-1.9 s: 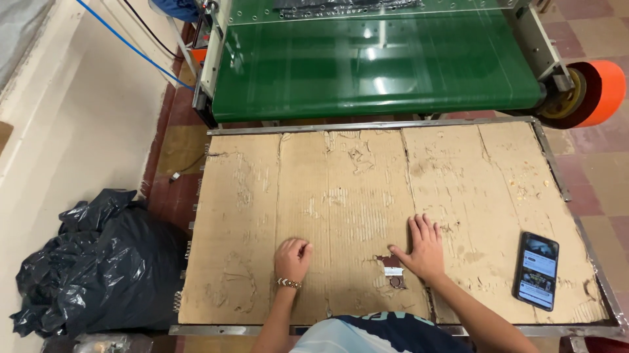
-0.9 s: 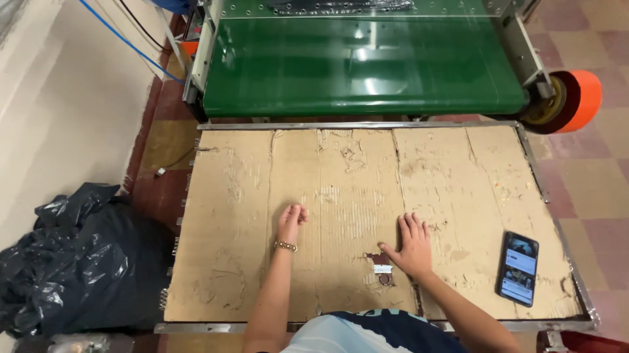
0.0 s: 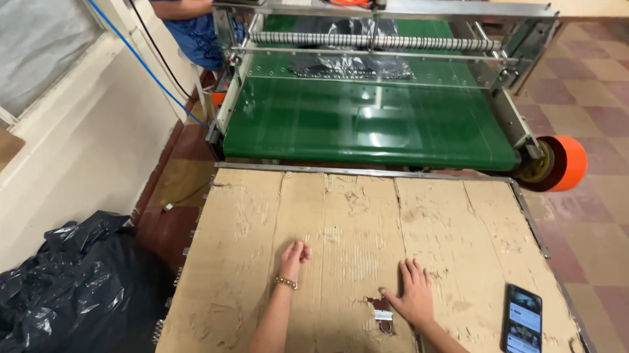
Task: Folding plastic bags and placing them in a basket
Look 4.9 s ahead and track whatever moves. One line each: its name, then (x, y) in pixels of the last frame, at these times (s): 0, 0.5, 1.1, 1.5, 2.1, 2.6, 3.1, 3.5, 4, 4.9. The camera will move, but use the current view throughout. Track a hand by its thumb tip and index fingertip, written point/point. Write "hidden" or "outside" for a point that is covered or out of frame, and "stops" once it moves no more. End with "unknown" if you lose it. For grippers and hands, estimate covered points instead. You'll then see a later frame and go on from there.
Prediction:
right hand: (378, 289)/(401, 260) (379, 289)/(401, 260) (379, 289)/(401, 260) (379, 289)/(401, 261) (379, 292)/(400, 262) (379, 291)/(399, 263) (378, 292)/(399, 262) (381, 291)/(402, 262) (376, 295)/(395, 262) (525, 254)/(459, 197)

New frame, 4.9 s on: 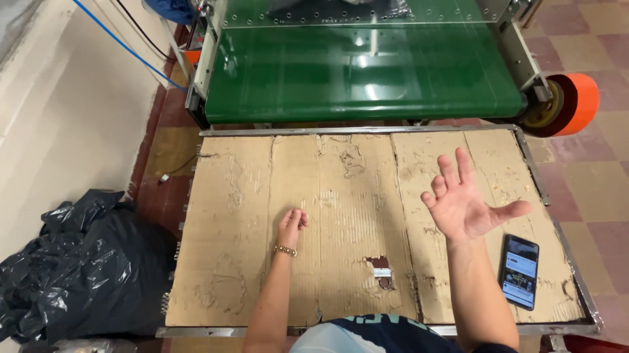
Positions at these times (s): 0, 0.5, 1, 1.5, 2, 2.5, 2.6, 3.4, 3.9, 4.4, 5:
black plastic bag stack: (339, 10) (339, 10) (339, 10) (339, 10) (339, 10) (361, 54) (364, 63) (366, 177) (380, 197) (395, 203) (405, 223)
left hand: (299, 208)/(305, 213) (301, 206)/(306, 211) (303, 205)/(308, 210) (321, 172)/(328, 181) (317, 138)/(331, 147) (308, 134)/(314, 143) (316, 146)/(317, 154) (252, 277)/(243, 284) (281, 237)/(267, 247) (289, 261)/(287, 253) (288, 273)/(277, 280)
right hand: (530, 207)/(460, 150) (511, 205)/(446, 156) (473, 203)/(408, 162) (381, 257)/(337, 200) (354, 235)/(337, 176) (499, 166)/(524, 124) (489, 158)/(499, 137) (425, 237)/(449, 239) (451, 245)/(456, 241) (469, 254)/(488, 250) (439, 253)/(450, 240)

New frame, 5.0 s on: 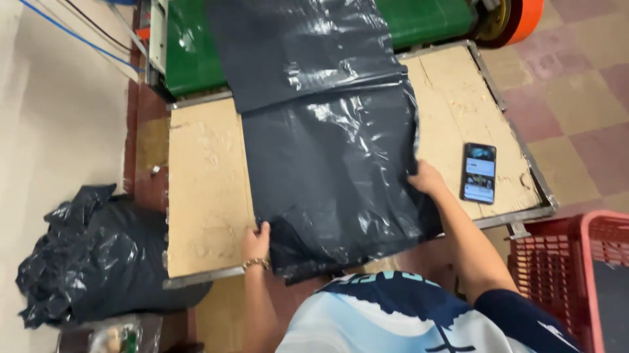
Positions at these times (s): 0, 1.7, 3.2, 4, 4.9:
black plastic bag stack: (324, 127) outside (267, 132) (258, 85) (279, 71)
left hand: (268, 221)/(262, 231) (202, 255)/(191, 241) (250, 213)/(246, 217) (311, 171)/(301, 151) (313, 118)/(310, 106)
right hand: (405, 179)/(416, 166) (469, 180)/(467, 183) (430, 176)/(439, 166) (332, 168)/(327, 146) (369, 71)/(376, 59)

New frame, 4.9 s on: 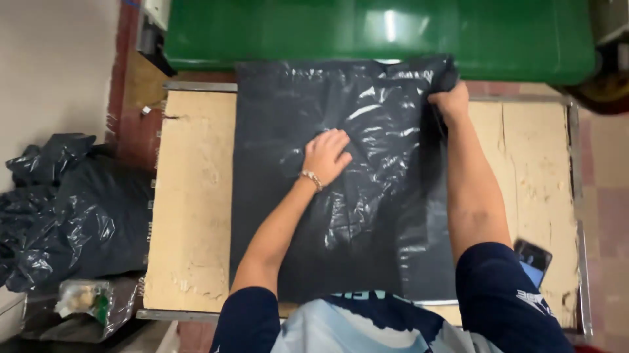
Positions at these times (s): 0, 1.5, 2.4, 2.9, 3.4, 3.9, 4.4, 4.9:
black plastic bag stack: (344, 181) (355, 224) (349, 219) (353, 221) (352, 218) (355, 217) (357, 217) (353, 228)
left hand: (349, 155)/(349, 138) (240, 157)/(229, 153) (255, 142)/(250, 129) (259, 243)/(256, 249) (277, 267)/(274, 254) (296, 246)/(268, 225) (302, 215)/(277, 186) (304, 285)/(300, 277)
right hand: (431, 102)/(444, 87) (448, 178)/(457, 160) (443, 147)/(447, 139) (460, 230)/(462, 229) (446, 251)/(448, 244) (393, 229)/(415, 202) (389, 194)/(403, 166) (326, 285)/(318, 256)

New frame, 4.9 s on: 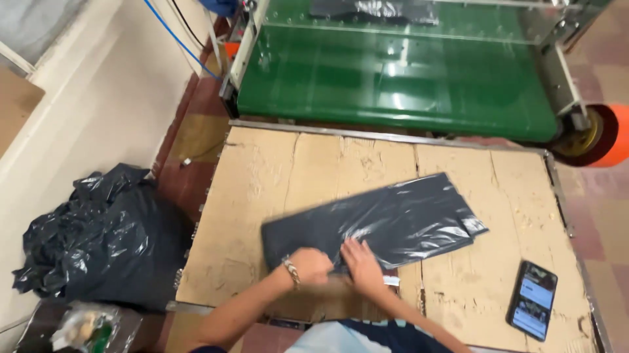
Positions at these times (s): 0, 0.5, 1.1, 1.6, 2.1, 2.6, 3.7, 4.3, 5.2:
black plastic bag stack: (371, 226) (409, 231) (407, 232) (480, 275) outside outside outside outside hidden
left hand: (326, 275)/(322, 269) (352, 228)/(344, 232) (357, 230)/(348, 225) (408, 253)/(407, 244) outside outside outside outside (317, 255)/(318, 247)
right hand: (345, 278)/(341, 248) (405, 271)/(398, 271) (406, 290)/(416, 290) (443, 291)/(484, 282) outside outside outside outside (390, 240)/(403, 221)

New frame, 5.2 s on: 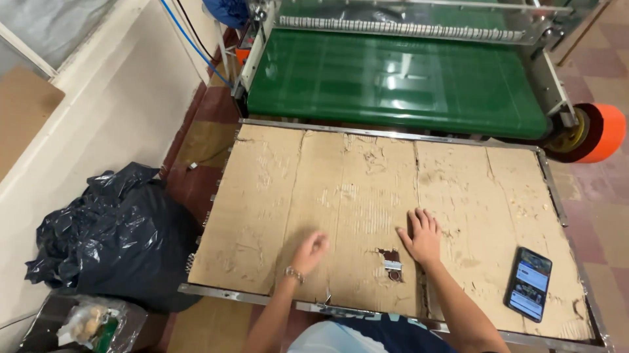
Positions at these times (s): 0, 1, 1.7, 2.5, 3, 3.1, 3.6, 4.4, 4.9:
black plastic bag stack: hidden (372, 94) (348, 220) (361, 172) (363, 193) (363, 195) (363, 193) (358, 197) (359, 196)
left hand: (328, 242)/(328, 235) (328, 145)/(330, 147) (247, 332)/(240, 321) (279, 230)/(263, 236) (267, 267)/(259, 266) (296, 265)/(287, 254) (322, 237)/(310, 214) (319, 170)/(310, 153) (351, 178)/(350, 160)
right hand: (397, 228)/(408, 210) (416, 229)/(420, 216) (466, 291)/(459, 285) (445, 237)/(452, 238) (458, 286)/(466, 279) (432, 287)/(438, 270) (393, 245)/(406, 221) (406, 155)/(422, 142) (424, 141)/(430, 132)

